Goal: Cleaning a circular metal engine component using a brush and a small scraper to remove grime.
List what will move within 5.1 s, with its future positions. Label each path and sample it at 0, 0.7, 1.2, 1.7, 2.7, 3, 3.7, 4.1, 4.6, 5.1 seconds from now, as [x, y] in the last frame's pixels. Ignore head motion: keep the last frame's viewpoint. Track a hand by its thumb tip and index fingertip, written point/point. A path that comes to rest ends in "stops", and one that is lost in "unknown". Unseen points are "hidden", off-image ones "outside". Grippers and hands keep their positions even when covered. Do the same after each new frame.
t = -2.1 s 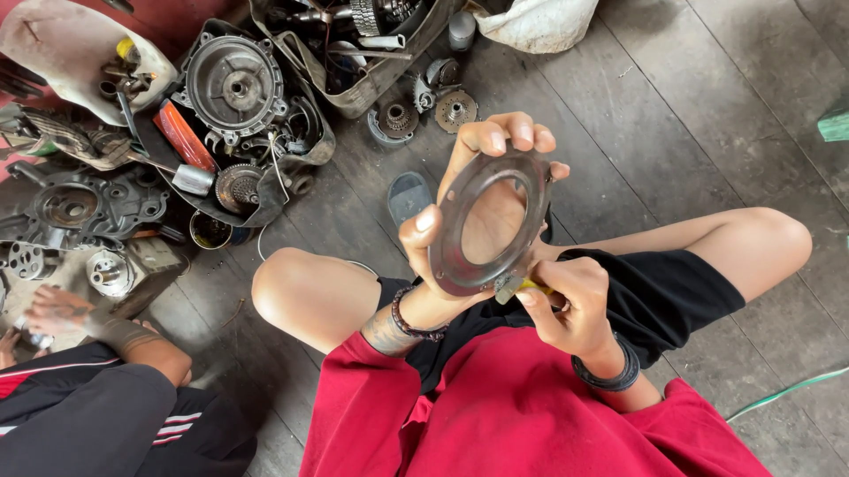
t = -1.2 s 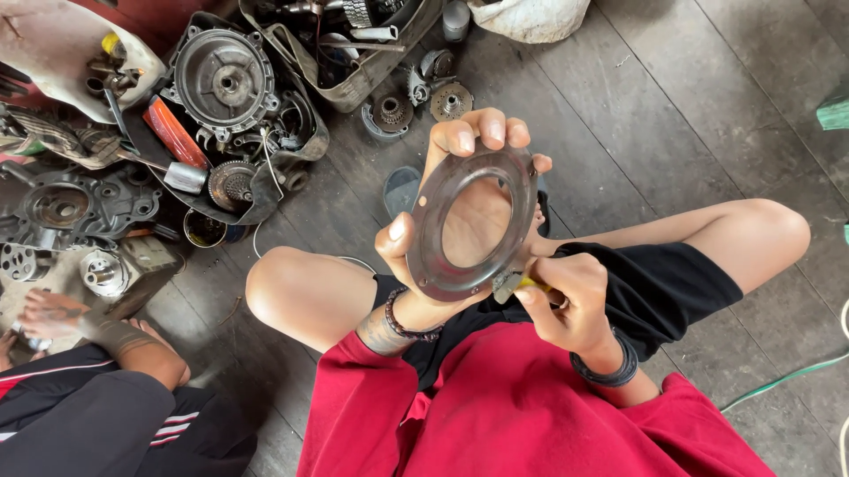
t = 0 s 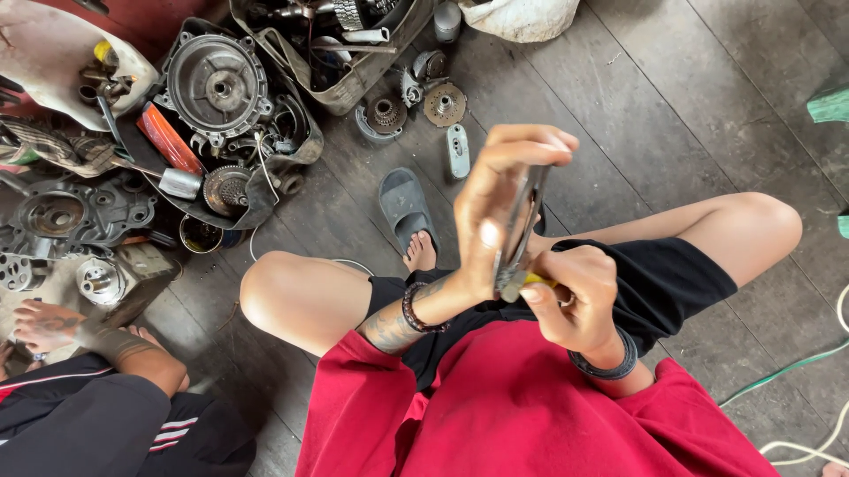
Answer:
flat metal ring plate: [523, 228] [519, 232] [507, 260] [502, 264] [493, 268] [498, 264] [496, 261] [489, 257] [497, 257] [496, 261]
small yellow-handled brush: [531, 280] [521, 283] [546, 259] [514, 303] [508, 300] [518, 283] [511, 291] [498, 302] [517, 272] [524, 254]
left hand: [493, 220]/[550, 156] [513, 208]/[581, 144] [527, 183]/[534, 223] [540, 188]/[527, 221] [525, 175]/[523, 234] [527, 174]/[523, 229] [520, 177]/[522, 228] [524, 203]/[521, 231] [525, 179]/[521, 214] [513, 205]/[526, 225]
right hand: [518, 284]/[536, 296] [510, 289]/[533, 299] [545, 261]/[541, 250] [515, 299]/[517, 292] [504, 302]/[514, 287] [516, 286]/[525, 275] [505, 296]/[513, 276] [493, 305]/[497, 292] [521, 278]/[523, 263] [519, 262]/[532, 257]

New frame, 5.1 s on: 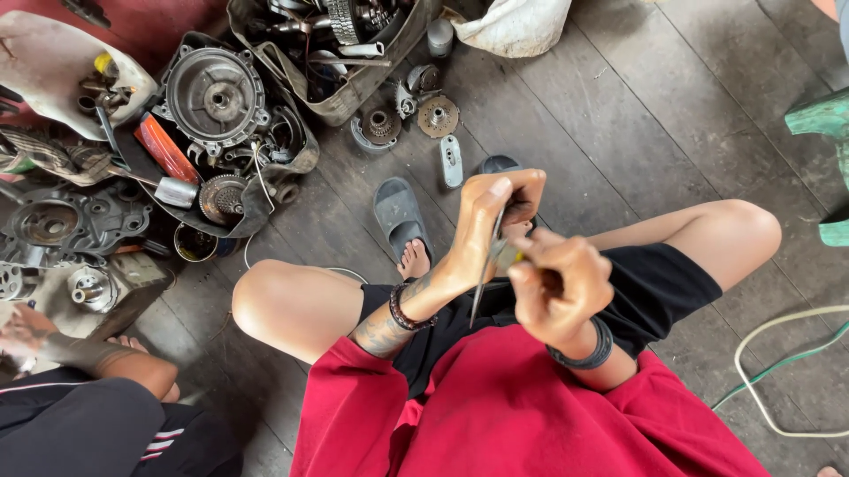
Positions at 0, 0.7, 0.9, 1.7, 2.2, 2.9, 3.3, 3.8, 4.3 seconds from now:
flat metal ring plate: [488, 262] [486, 254] [479, 248] [458, 220] [459, 211] [474, 222] [492, 237] [500, 238] [493, 247]
small yellow-handled brush: [516, 256] [511, 257] [489, 294] [485, 283] [485, 284] [494, 282] [520, 250] [499, 243] [499, 241]
left hand: [503, 207]/[518, 227] [501, 182]/[505, 216] [490, 175]/[499, 226] [450, 138]/[463, 181] [440, 138]/[467, 173] [471, 151]/[483, 184] [519, 158]/[521, 196] [535, 156]/[524, 190] [525, 166]/[515, 208]
right hand: [511, 263]/[524, 258] [504, 263]/[512, 254] [485, 290]/[492, 284] [479, 281]/[485, 294] [480, 281]/[488, 289] [491, 281]/[496, 291] [522, 251]/[526, 224] [513, 247]/[492, 220] [516, 248]/[497, 232]

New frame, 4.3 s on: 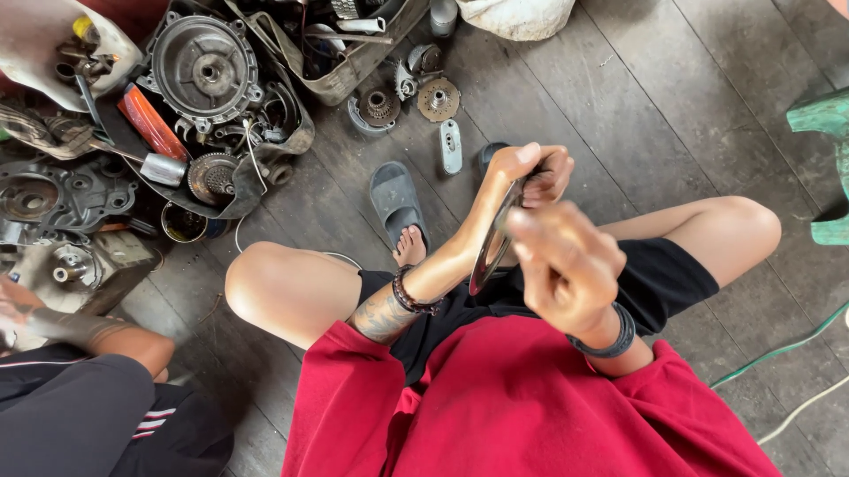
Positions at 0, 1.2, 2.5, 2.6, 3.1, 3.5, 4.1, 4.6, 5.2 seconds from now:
flat metal ring plate: [497, 232] [489, 250] [498, 254] [492, 251] [505, 254] [496, 252] [496, 243] [490, 240] [491, 248]
small yellow-handled brush: [505, 225] [493, 259] [534, 230] [522, 239] [546, 229] [525, 239] [507, 248] [484, 273] [503, 240]
left hand: [535, 148]/[522, 192] [519, 167]/[517, 213] [524, 175]/[521, 205] [520, 171]/[519, 204] [533, 177]/[531, 208] [524, 159]/[522, 211] [528, 162]/[520, 194] [520, 163]/[511, 192] [518, 164]/[521, 211]
right hand: [522, 234]/[503, 216] [515, 256]/[488, 250] [533, 231]/[528, 198] [523, 239]/[515, 210] [542, 233]/[541, 199] [528, 242]/[520, 214] [521, 251]/[497, 234] [506, 272]/[483, 263] [517, 247]/[503, 230]

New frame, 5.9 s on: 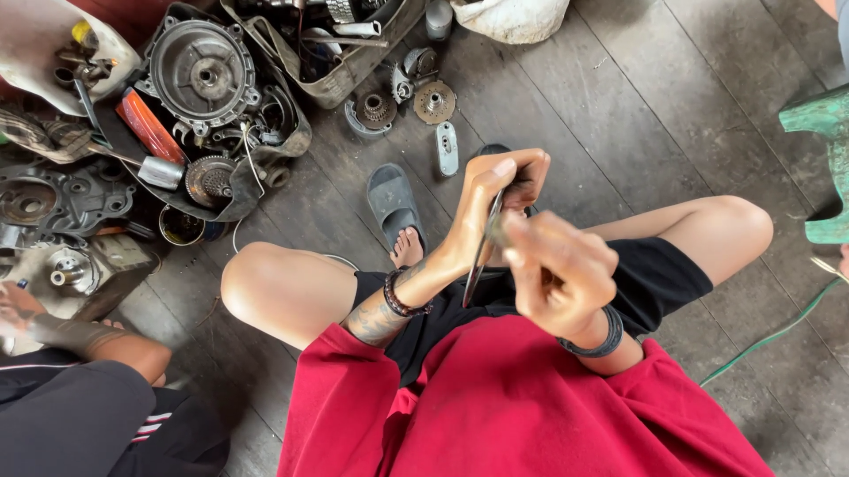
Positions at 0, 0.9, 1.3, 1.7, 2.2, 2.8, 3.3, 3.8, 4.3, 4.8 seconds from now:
flat metal ring plate: [483, 248] [493, 248] [495, 251] [497, 251] [497, 251] [488, 257] [489, 258] [468, 221] [463, 206] [432, 206]
small yellow-handled brush: [500, 232] [527, 244] [540, 250] [535, 268] [510, 248] hidden hidden [543, 313] [484, 285] [500, 265]
left hand: [513, 165]/[508, 209] [525, 167]/[518, 202] [525, 173]/[518, 207] [537, 158]/[530, 215] [536, 164]/[525, 213] [519, 166]/[515, 218] [515, 167]/[512, 216] [484, 132]/[488, 178] [474, 119]/[478, 163] [408, 113]/[433, 153]
right hand: [516, 236]/[495, 212] [510, 256]/[491, 234] [519, 250]/[505, 220] [516, 259]/[505, 232] [517, 253]/[502, 229] [514, 254]/[496, 237] [516, 251]/[497, 237] [454, 304]/[408, 303] [470, 286]/[461, 264] [489, 261]/[483, 239]

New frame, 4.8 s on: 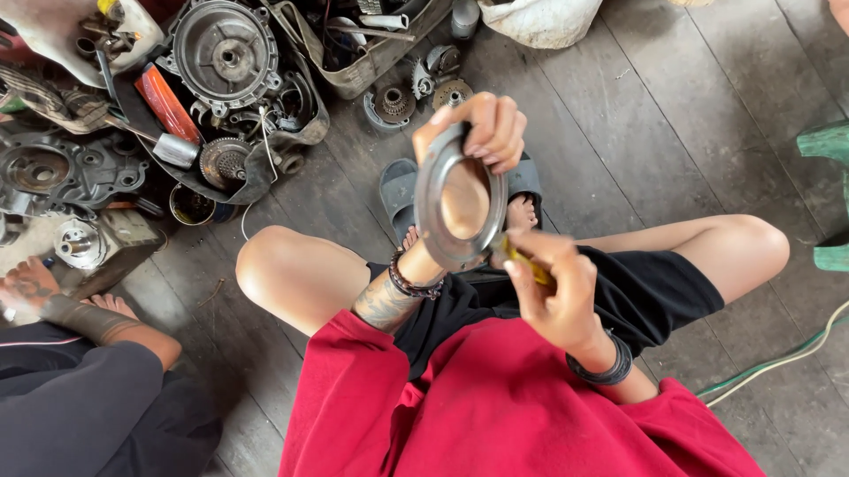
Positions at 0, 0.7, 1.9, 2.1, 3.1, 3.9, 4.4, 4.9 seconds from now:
flat metal ring plate: [462, 199] [446, 226] [430, 226] [425, 229] [426, 246] [424, 250] [426, 244] [422, 242]
small yellow-handled brush: [525, 264] [501, 271] [500, 269] [487, 293] [497, 301] [490, 310] [492, 301] [499, 266]
left hand: [448, 103]/[467, 146] [395, 161]/[436, 185] [359, 180]/[406, 189] [355, 183]/[403, 194] [359, 236]/[403, 223] [351, 226]/[398, 222] [355, 219]/[399, 213] [355, 203]/[404, 211]
right hand: [514, 259]/[510, 236] [512, 262]/[522, 262] [511, 282]/[521, 280] [494, 297]/[508, 292] [493, 300]/[517, 295] [484, 314]/[507, 318] [490, 307]/[513, 296] [502, 265]/[519, 266]

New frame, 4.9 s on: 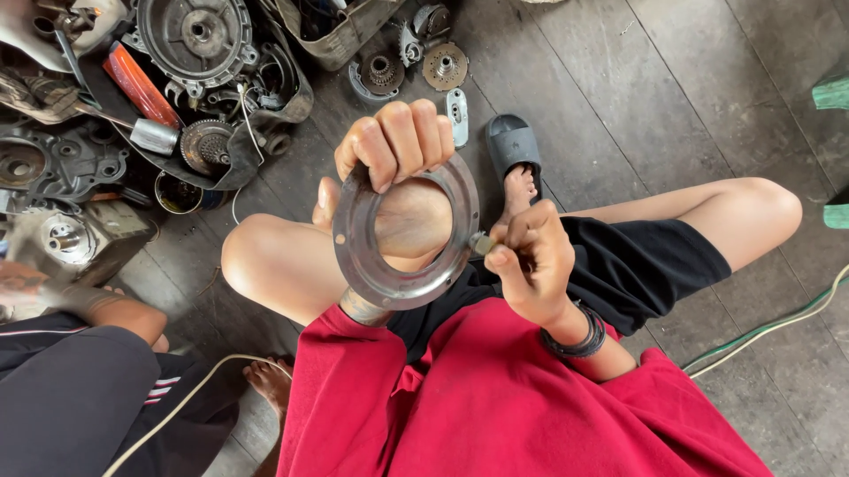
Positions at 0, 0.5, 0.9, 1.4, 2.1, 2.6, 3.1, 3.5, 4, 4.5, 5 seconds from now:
flat metal ring plate: [406, 227] [408, 219] [411, 214] [413, 204] [411, 203] [413, 205] [410, 205] [409, 206] [413, 214] [409, 213] [410, 205]
small yellow-handled brush: [492, 245] [470, 280] [468, 281] [474, 264] [486, 248] [474, 266] [494, 238] [484, 250] [501, 235] [488, 253] [467, 275]
left hand: [329, 188]/[385, 194] [334, 172]/[392, 182] [339, 155]/[396, 173] [344, 138]/[396, 158] [348, 137]/[395, 160] [351, 135]/[399, 159] [343, 136]/[392, 162] [343, 137]/[393, 163] [346, 149]/[398, 170] [342, 148]/[393, 169] [344, 135]/[397, 161]
right hand: [495, 244]/[514, 244] [471, 283]/[491, 272] [473, 282]/[493, 277] [479, 261]/[502, 254] [491, 248]/[507, 248] [479, 264]/[498, 260] [497, 237]/[520, 232] [487, 251]/[510, 244] [502, 233]/[528, 236] [488, 255]/[511, 249] [470, 276]/[490, 268]

